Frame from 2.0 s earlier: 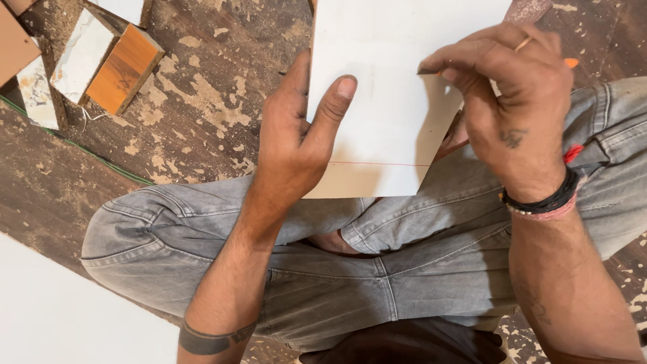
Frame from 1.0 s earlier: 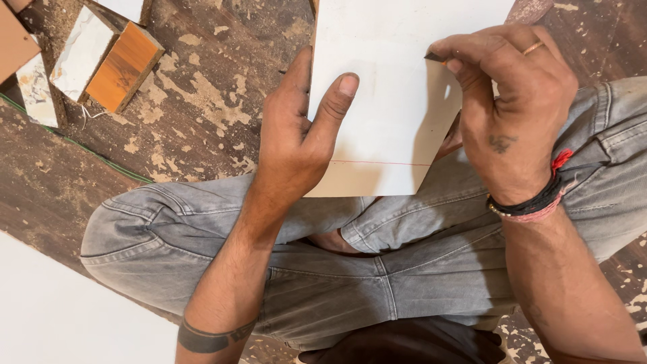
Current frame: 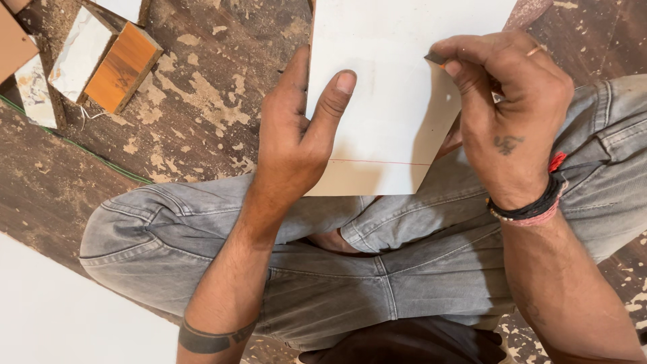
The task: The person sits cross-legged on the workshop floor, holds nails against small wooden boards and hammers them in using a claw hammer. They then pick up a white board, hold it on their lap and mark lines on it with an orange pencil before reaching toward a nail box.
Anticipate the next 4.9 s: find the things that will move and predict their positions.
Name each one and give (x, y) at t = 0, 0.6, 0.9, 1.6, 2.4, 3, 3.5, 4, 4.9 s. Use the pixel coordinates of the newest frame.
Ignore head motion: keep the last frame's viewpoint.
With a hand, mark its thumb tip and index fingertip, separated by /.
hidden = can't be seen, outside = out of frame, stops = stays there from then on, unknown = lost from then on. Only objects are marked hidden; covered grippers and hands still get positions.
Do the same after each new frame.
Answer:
orange utility knife: (450, 63) (445, 60) (437, 66) (458, 77) (461, 74) (453, 99) (429, 78) (439, 77) (453, 85)
left hand: (346, 80)/(354, 64) (348, 75)/(355, 63) (343, 74)/(352, 54) (338, 70)/(339, 59) (330, 68)/(335, 54) (325, 66)/(337, 59) (330, 64)/(340, 55) (339, 62)/(346, 65) (336, 64)/(346, 59)
right hand: (461, 61)/(446, 57) (461, 65)/(445, 55) (449, 65)/(437, 61) (436, 70)/(441, 39) (440, 68)/(443, 34) (453, 69)/(442, 29) (423, 89)/(432, 26) (431, 84)/(435, 32) (435, 82)/(438, 29)

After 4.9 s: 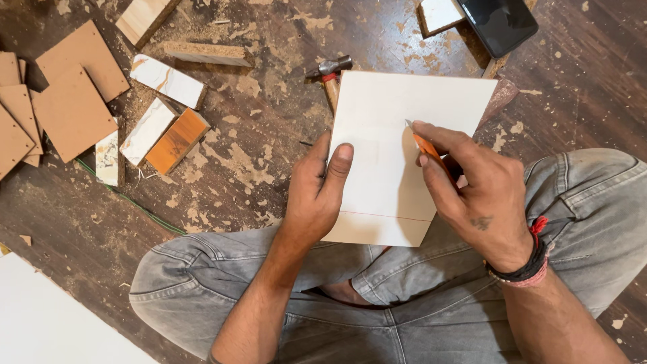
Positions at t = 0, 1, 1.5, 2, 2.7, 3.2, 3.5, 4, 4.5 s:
orange utility knife: (437, 161) (441, 179) (432, 169) (434, 161) (436, 159) (406, 191) (409, 187) (415, 193) (442, 187)
right hand: (424, 158)/(421, 123) (429, 181)/(423, 150) (425, 170)/(426, 138) (430, 160)/(429, 129) (432, 159)/(433, 130) (403, 195)/(398, 164) (403, 191)/(398, 161) (409, 193)/(395, 168) (427, 189)/(416, 160)

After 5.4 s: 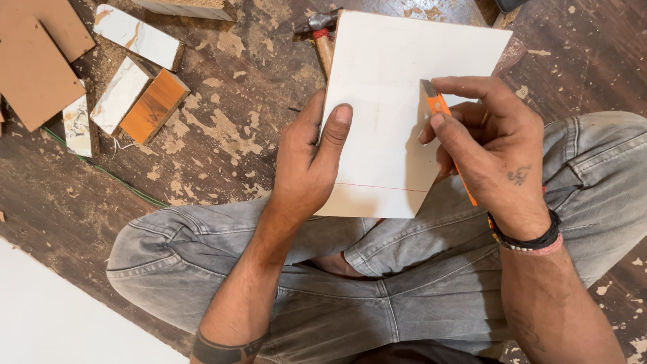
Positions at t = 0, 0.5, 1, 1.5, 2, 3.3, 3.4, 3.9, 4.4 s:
orange utility knife: (445, 119) (444, 115) (438, 135) (433, 144) (437, 147) (439, 139) (436, 135) (390, 136) (396, 178)
left hand: (344, 107)/(356, 94) (345, 107)/(357, 96) (338, 108)/(352, 99) (335, 107)/(349, 106) (337, 106)/(348, 105) (338, 107)/(349, 92) (339, 106)/(348, 86) (324, 103)/(350, 91) (315, 103)/(345, 92)
right hand: (438, 117)/(437, 88) (437, 117)/(437, 88) (428, 137)/(424, 110) (426, 146)/(417, 123) (429, 152)/(423, 121) (429, 147)/(425, 115) (428, 143)/(424, 111) (381, 139)/(375, 105) (379, 173)/(370, 144)

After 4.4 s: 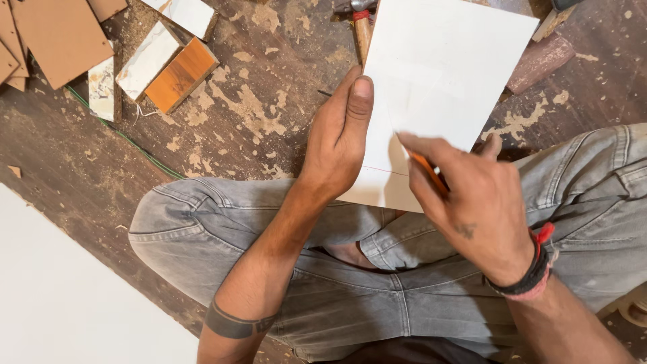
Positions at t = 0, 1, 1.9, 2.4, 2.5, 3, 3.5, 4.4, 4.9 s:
white board with red line: (431, 101) (442, 101) (440, 103) (439, 103) (440, 103) (441, 101) (440, 99) (448, 102) (451, 103)
orange utility knife: (430, 170) (426, 134) (455, 168) (449, 161) (450, 162) (425, 140) (416, 133) (442, 146) (439, 136)
left hand: (361, 83)/(386, 77) (374, 84)/(395, 79) (372, 87)/(395, 76) (370, 85)/(392, 78) (371, 87)/(391, 69) (368, 85)/(394, 87) (371, 86)/(394, 70) (380, 91)/(395, 74) (386, 93)/(398, 73)
right hand: (412, 164)/(407, 132) (419, 137)/(415, 104) (434, 160)/(430, 133) (435, 164)/(431, 135) (436, 167)/(435, 136) (420, 146)/(418, 116) (410, 138)/(409, 105) (423, 148)/(425, 118) (419, 139)/(420, 110)

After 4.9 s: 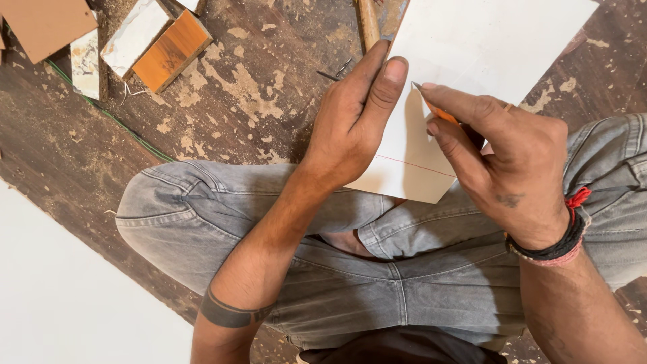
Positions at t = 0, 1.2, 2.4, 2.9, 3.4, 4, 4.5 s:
orange utility knife: (449, 118) (488, 141) (455, 74) (450, 70) (472, 71) (471, 69) (479, 67)
left hand: (394, 70)/(405, 50) (385, 65)/(406, 57) (394, 61)/(410, 53) (392, 63)/(411, 60) (392, 63)/(409, 52) (392, 65)/(408, 52) (397, 62)/(413, 66)
right hand: (427, 121)/(430, 89) (463, 139)/(459, 110) (472, 81)/(436, 87) (508, 78)/(477, 78) (519, 80)/(500, 79) (475, 84)/(443, 81) (485, 81)/(449, 77)

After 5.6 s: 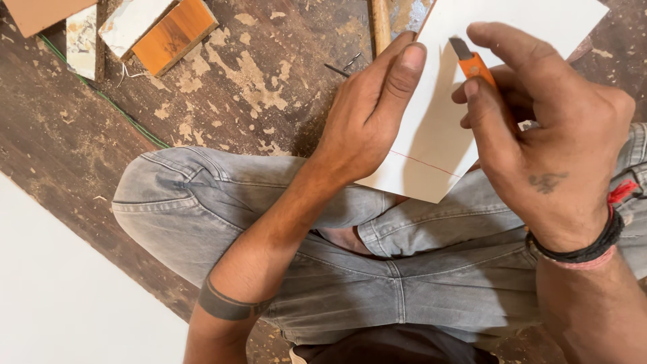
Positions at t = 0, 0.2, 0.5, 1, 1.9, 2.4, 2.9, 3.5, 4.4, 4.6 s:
orange utility knife: (483, 79) (484, 65) (476, 77) (487, 66) (448, 115) (471, 65) (465, 89) (470, 110) (477, 128) (477, 130)
left hand: (409, 52)/(428, 60) (413, 54)/(430, 53) (418, 48)/(433, 47) (413, 58)/(434, 51) (414, 48)/(430, 53) (419, 52)/(434, 40) (408, 59)/(422, 28) (408, 56)/(428, 18) (399, 70)/(431, 35) (406, 51)/(424, 28)
right hand: (483, 79)/(485, 34) (486, 66)/(483, 32) (473, 66)/(485, 26) (485, 53)/(500, 18) (446, 118)/(452, 84) (477, 71)/(477, 44) (463, 83)/(461, 62) (462, 101)/(461, 78) (457, 110)/(450, 85) (458, 114)/(453, 93)

